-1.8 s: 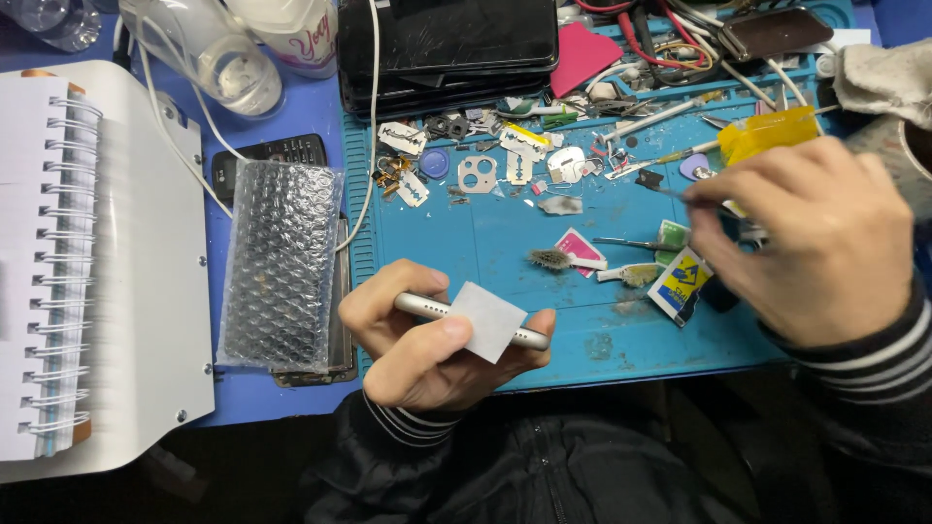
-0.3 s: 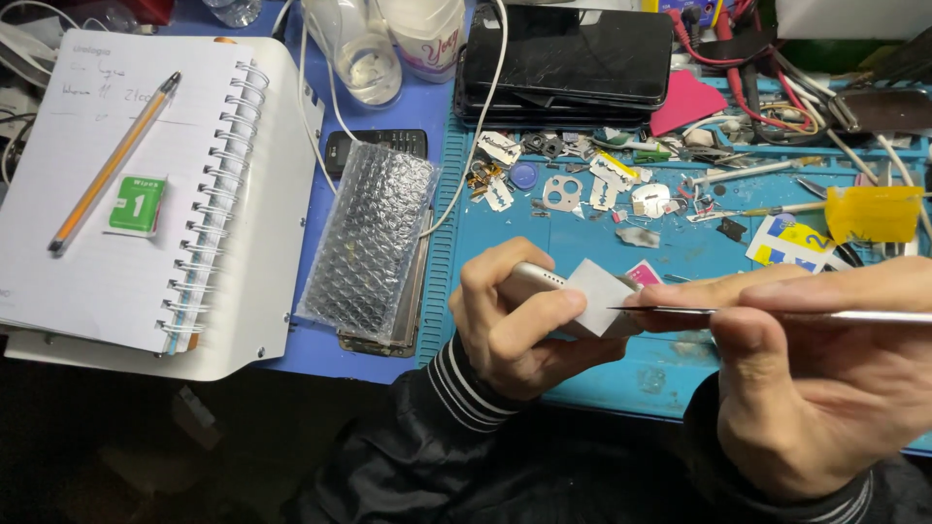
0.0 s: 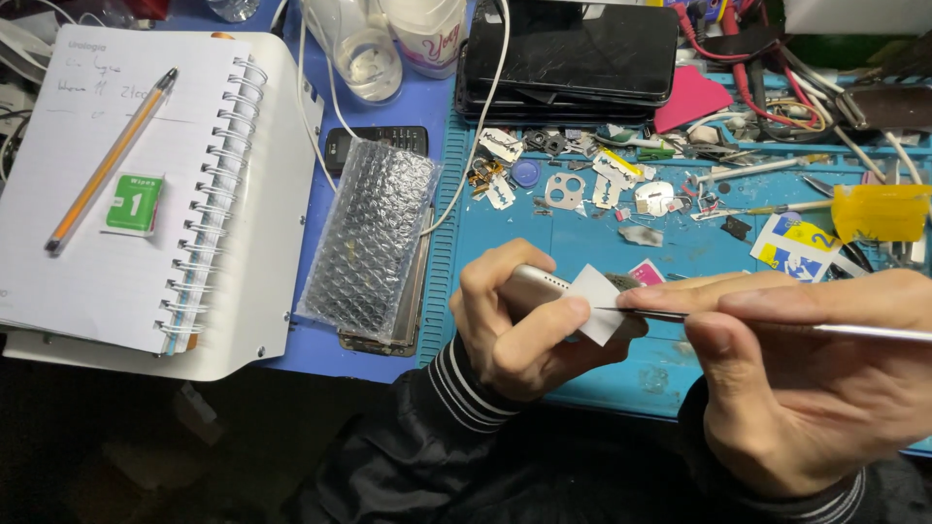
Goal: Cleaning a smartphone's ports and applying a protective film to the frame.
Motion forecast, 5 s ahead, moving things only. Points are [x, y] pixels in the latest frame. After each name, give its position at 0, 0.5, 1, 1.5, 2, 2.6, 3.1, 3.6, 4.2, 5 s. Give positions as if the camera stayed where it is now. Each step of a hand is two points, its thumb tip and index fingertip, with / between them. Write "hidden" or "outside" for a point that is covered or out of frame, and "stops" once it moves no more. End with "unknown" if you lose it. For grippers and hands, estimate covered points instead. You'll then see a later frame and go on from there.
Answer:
silver smartphone: [561, 300] [562, 300] [568, 305] [575, 304] [582, 303] [572, 296] [569, 296] [567, 296] [567, 302] [572, 302]
small white wipe: [600, 304] [600, 308] [606, 315] [613, 313] [611, 315] [612, 317] [616, 316] [608, 320] [605, 331] [611, 332]
long metal tweezers: [786, 326] [780, 324] [810, 340] [864, 325] [827, 336] [796, 334] [803, 337] [786, 383] [779, 397] [773, 337]
left hand: [632, 321]/[574, 308] [634, 323]/[572, 313] [633, 316]/[589, 307] [642, 313]/[602, 303] [641, 316]/[593, 299] [631, 303]/[593, 301] [639, 310]/[589, 307] [618, 304]/[590, 308] [598, 311]/[576, 323] [625, 312]/[586, 312]
right hand: [690, 305]/[701, 299] [689, 293]/[678, 292] [660, 334]/[692, 310] [700, 331]/[766, 289] [696, 322]/[774, 288] [679, 322]/[736, 284] [715, 315]/[715, 312] [714, 357]/[671, 324] [705, 376]/[645, 332] [734, 320]/[722, 303]

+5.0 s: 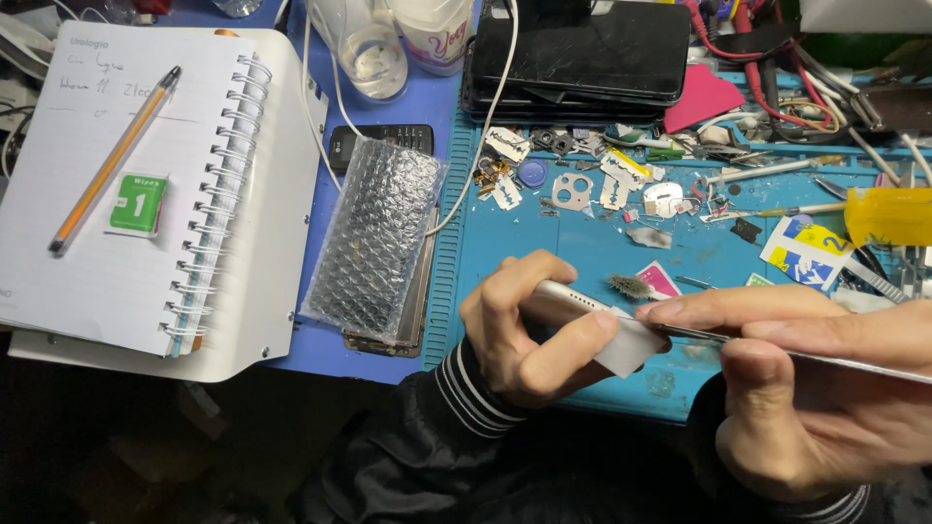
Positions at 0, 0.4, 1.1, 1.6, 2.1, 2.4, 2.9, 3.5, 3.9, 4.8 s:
silver smartphone: [585, 311] [584, 312] [606, 316] [661, 325] [657, 325] [653, 330] [644, 320] [647, 311] [644, 305] [624, 301]
small white wipe: [626, 344] [624, 346] [621, 351] [681, 364] [679, 362] [679, 364] [672, 350] [669, 344] [669, 340] [683, 340]
long metal tweezers: [801, 355] [800, 354] [804, 333] [908, 347] [911, 344] [909, 333] [885, 303] [875, 319] [874, 313] [905, 299]
left hand: [641, 321]/[602, 324] [647, 318]/[599, 326] [631, 325]/[585, 316] [697, 335]/[650, 304] [699, 331]/[650, 305] [699, 337]/[645, 305] [693, 322]/[634, 294] [683, 309]/[642, 298] [688, 315]/[643, 296] [668, 299]/[684, 297]
right hand: [759, 336]/[745, 317] [740, 331]/[720, 323] [695, 341]/[706, 342] [715, 344]/[785, 330] [713, 348]/[782, 324] [714, 349]/[781, 321] [709, 326]/[782, 304] [707, 332]/[777, 302] [704, 327]/[772, 301] [702, 312]/[773, 294]

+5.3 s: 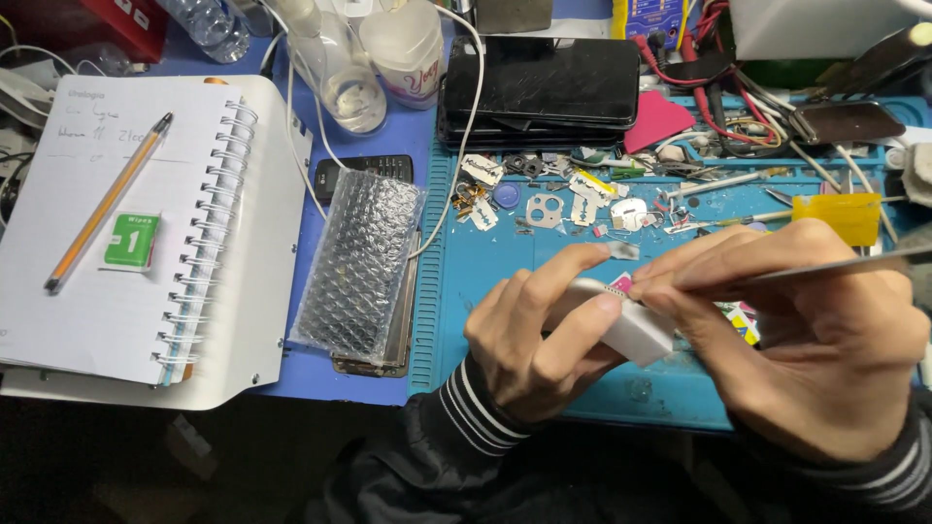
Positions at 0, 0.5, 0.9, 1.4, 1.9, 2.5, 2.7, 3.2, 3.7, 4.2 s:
silver smartphone: [594, 300] [594, 312] [589, 300] [578, 294] [576, 295] [590, 302] [591, 302] [584, 300] [582, 306] [582, 310]
small white wipe: [639, 333] [652, 339] [643, 321] [617, 313] [613, 314] [677, 256] [662, 257] [658, 265] [631, 268] [620, 279]
long metal tweezers: [794, 275] [795, 286] [850, 346] [833, 280] [782, 410] [831, 241] [767, 257] [717, 250] [702, 259] [752, 377]
left hand: [648, 317]/[608, 301] [626, 290]/[642, 300] [633, 298]/[624, 297] [630, 300]/[590, 305] [629, 305]/[585, 305] [634, 307]/[570, 306] [633, 309]/[577, 304] [630, 310]/[590, 299] [629, 302]/[615, 308] [624, 308]/[604, 306]
right hand: [652, 306]/[707, 275] [659, 315]/[716, 283] [886, 342]/[823, 328] [800, 300]/[759, 300] [696, 324]/[725, 310] [697, 266]/[696, 243] [679, 253]/[663, 210] [674, 262]/[664, 253] [647, 273]/[663, 269] [797, 343]/[801, 324]

